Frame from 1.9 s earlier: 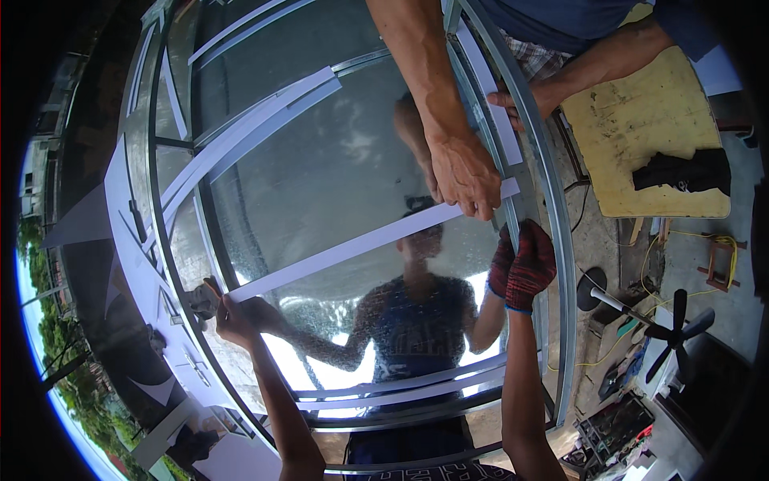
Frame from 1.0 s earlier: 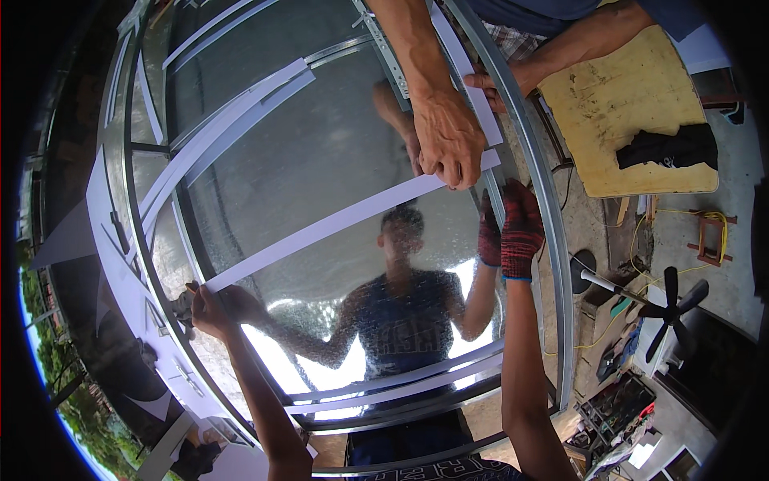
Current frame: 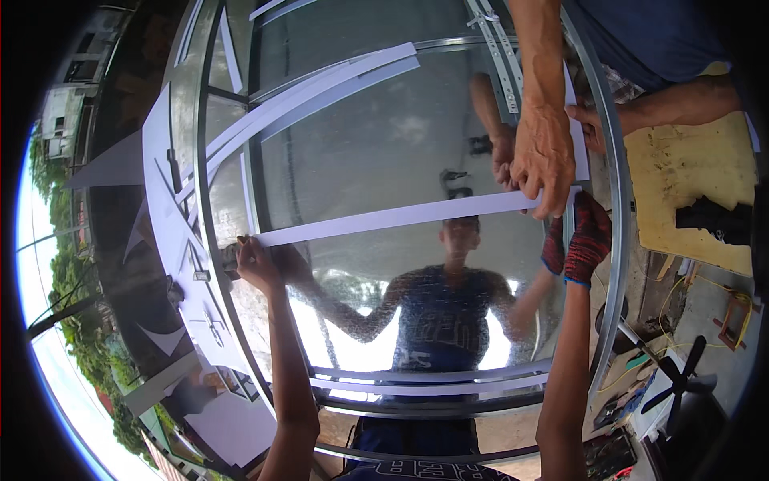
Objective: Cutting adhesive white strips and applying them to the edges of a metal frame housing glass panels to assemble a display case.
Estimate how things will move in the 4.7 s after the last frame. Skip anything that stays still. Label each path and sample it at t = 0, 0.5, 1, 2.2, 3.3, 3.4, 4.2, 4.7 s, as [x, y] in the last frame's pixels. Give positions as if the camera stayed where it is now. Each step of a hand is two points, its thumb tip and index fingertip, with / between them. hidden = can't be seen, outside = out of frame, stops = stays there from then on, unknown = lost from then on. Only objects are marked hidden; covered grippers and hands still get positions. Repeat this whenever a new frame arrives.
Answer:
long white adhesive strip: [415, 214] [413, 218] [414, 218] [371, 218] [277, 306] [272, 311] [265, 310] [264, 311]
silver utility knife: [214, 328] [214, 328] [214, 328] [214, 328] [240, 356] [242, 354] [243, 345] [243, 345]
left hand: [254, 240]/[254, 239] [261, 242]/[260, 236] [260, 246]/[256, 239] [230, 327]/[220, 317] [249, 360]/[240, 350] [254, 363]/[241, 349] [254, 356]/[246, 343] [254, 356]/[247, 344]
right hand: [578, 204]/[580, 196] [585, 206]/[591, 197] [577, 204]/[580, 199] [395, 235]/[391, 202] [265, 336]/[246, 330] [264, 337]/[245, 329] [259, 331]/[243, 328] [259, 329]/[243, 327]

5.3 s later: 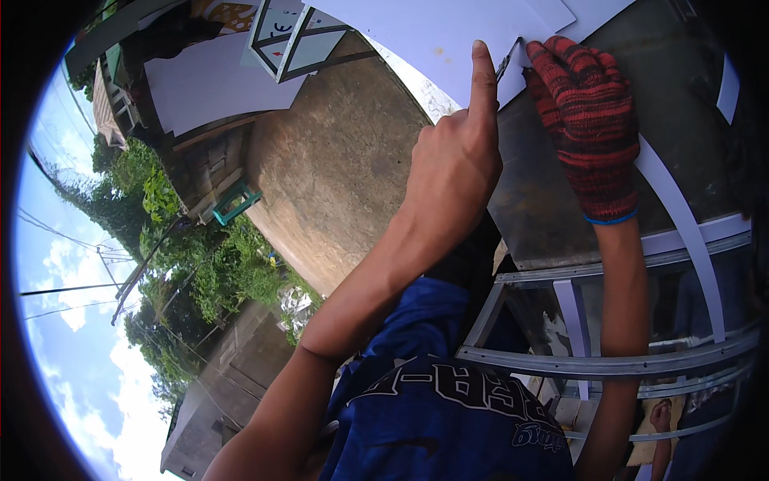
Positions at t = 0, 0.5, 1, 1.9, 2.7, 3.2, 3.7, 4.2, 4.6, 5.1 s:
long white adhesive strip: [663, 183] [665, 185] [665, 184] [666, 183] [661, 181] [661, 177] [668, 191] [663, 212] [690, 248] [680, 302]
silver utility knife: [501, 70] [501, 75] [485, 99] [505, 57] [503, 60] [490, 84] [450, 96] [444, 35] stops
left hand: [479, 131]/[470, 47] [474, 135]/[471, 57] [465, 150]/[459, 78] [473, 115]/[480, 38] [470, 125]/[481, 48] [464, 142]/[469, 70] [446, 146]/[439, 86] [504, 107]/[485, 56] [537, 63]/[539, 44] [668, 109]/[668, 96]

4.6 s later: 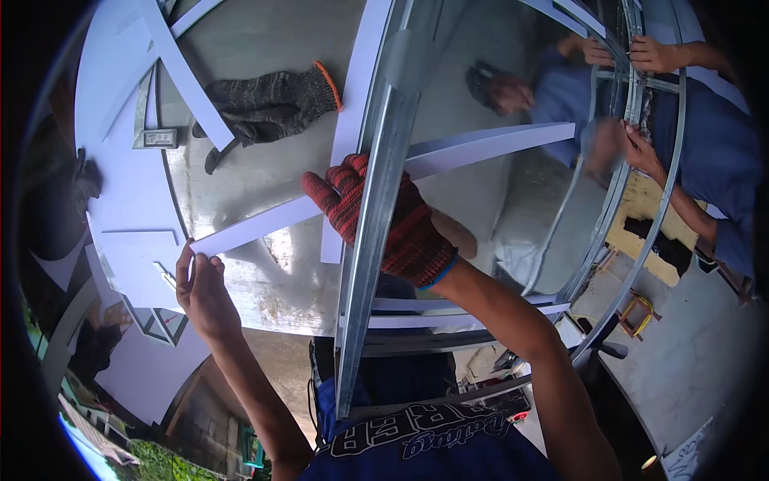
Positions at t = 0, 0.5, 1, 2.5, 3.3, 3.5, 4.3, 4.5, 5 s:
long white adhesive strip: [402, 166] [502, 188] [538, 176] [546, 179] [546, 184] [530, 176] [535, 177] [519, 174] [506, 161]
left hand: [201, 256]/[198, 241] [266, 159]/[267, 145] [301, 125]/[299, 113] [287, 141]/[277, 136] [326, 149]/[314, 131] [298, 156]/[281, 136] [299, 157]/[284, 138] [327, 155]/[310, 135] [355, 156]/[349, 132]
right hand: [341, 193]/[349, 182] [570, 220]/[587, 205] [598, 214]/[604, 208] [590, 212]/[595, 205] [577, 210]/[574, 206] [569, 195]/[564, 191] [590, 212]/[591, 201] [598, 209]/[591, 203] [607, 205]/[601, 200]

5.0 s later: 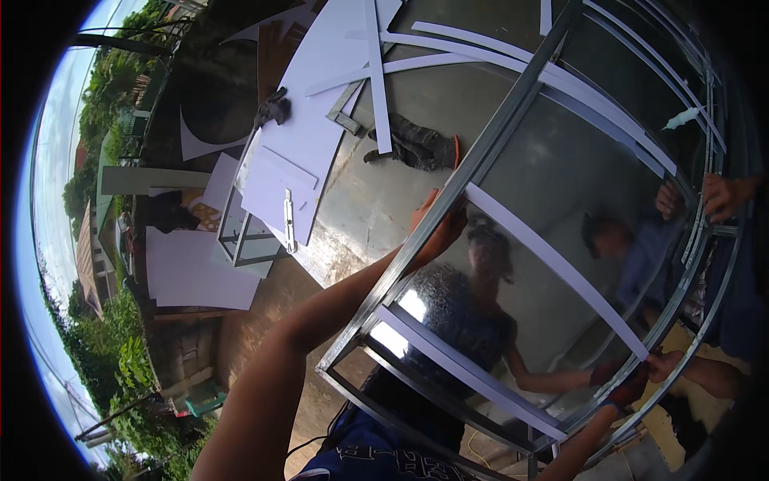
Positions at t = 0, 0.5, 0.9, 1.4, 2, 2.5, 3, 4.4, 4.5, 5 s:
long white adhesive strip: [567, 271] [582, 280] [578, 283] [569, 275] [553, 258] [567, 238] stops
left hand: [461, 215]/[465, 194] [473, 230]/[477, 196] [468, 231]/[471, 194] [461, 224]/[461, 196] [453, 207]/[453, 178] [374, 208]/[389, 202] [402, 216]/[382, 231] [408, 229]/[374, 230] stops
right hand: [649, 362]/[646, 357] [648, 371]/[647, 363] [651, 370]/[648, 361] [647, 373]/[646, 364] [641, 359]/[646, 352] [608, 358]/[615, 358] [595, 403]/[616, 408] [603, 403]/[597, 411] stops

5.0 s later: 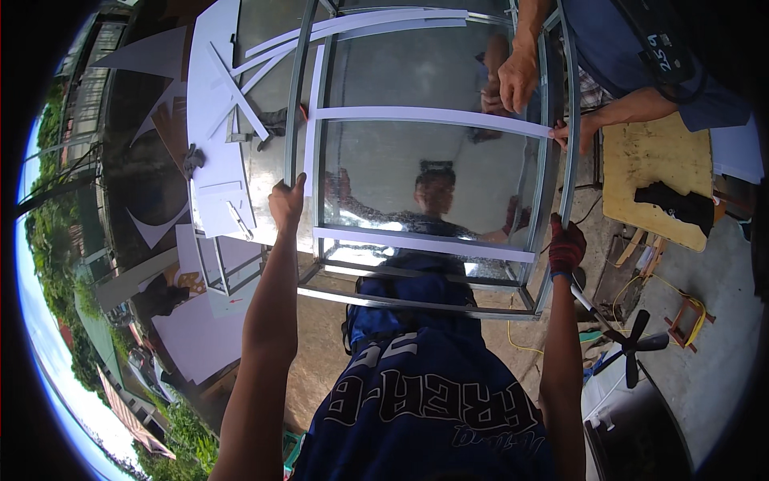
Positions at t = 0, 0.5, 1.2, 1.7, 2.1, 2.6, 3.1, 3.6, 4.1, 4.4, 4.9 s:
left hand: [304, 174]/[291, 190] [303, 173]/[289, 190] [351, 135]/[329, 111] [334, 130]/[325, 116] stops
right hand: [555, 214]/[560, 229] [553, 214]/[560, 230] [557, 221]/[564, 228] [561, 228]/[563, 235] [560, 231]/[563, 241] [561, 227]/[567, 236] [561, 229]/[566, 236] [557, 232]/[565, 236] [558, 231]/[565, 239] [563, 230]/[566, 234] [561, 234]/[566, 247]

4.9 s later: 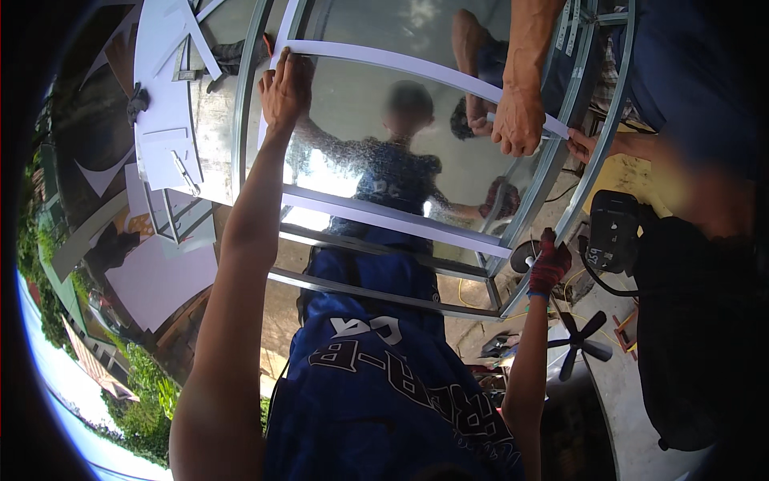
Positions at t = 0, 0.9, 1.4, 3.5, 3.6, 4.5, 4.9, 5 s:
long white adhesive strip: [433, 71] [430, 66] [440, 69] [448, 72] stops

